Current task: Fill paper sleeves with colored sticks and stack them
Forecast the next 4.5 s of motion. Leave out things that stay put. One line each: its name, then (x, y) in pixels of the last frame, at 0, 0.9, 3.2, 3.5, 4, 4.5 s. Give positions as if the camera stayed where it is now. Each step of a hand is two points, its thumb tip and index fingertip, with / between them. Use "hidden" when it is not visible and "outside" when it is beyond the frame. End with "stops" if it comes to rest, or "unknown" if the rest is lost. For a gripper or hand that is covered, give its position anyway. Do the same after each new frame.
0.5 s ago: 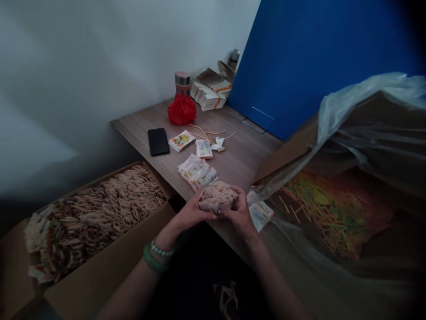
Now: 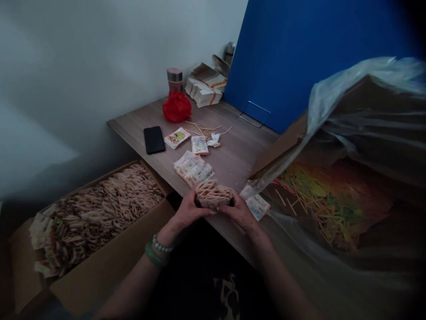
bundle of filled paper sleeves: (214, 195) (197, 206) hidden hidden hidden hidden
bundle of filled paper sleeves: (193, 168) (193, 168) (204, 181) (199, 179) (203, 182) (202, 181)
left hand: (214, 213)/(208, 184) (198, 224)/(195, 202) (197, 175)/(199, 163) (191, 180)/(194, 170) (193, 189)/(197, 176) (199, 194)/(195, 172)
right hand: (215, 206)/(216, 190) (188, 216)/(193, 201) (201, 179)/(205, 174) (203, 182)/(210, 173) (205, 192)/(208, 173) (202, 190)/(207, 175)

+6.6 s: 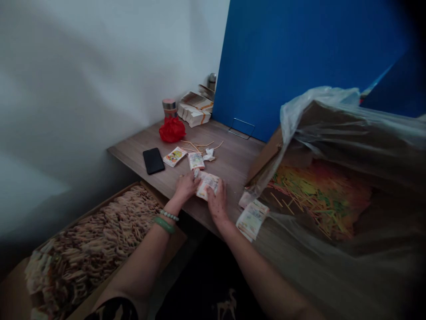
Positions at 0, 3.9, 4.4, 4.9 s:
bundle of filled paper sleeves: (208, 185) (154, 212) (154, 212) hidden

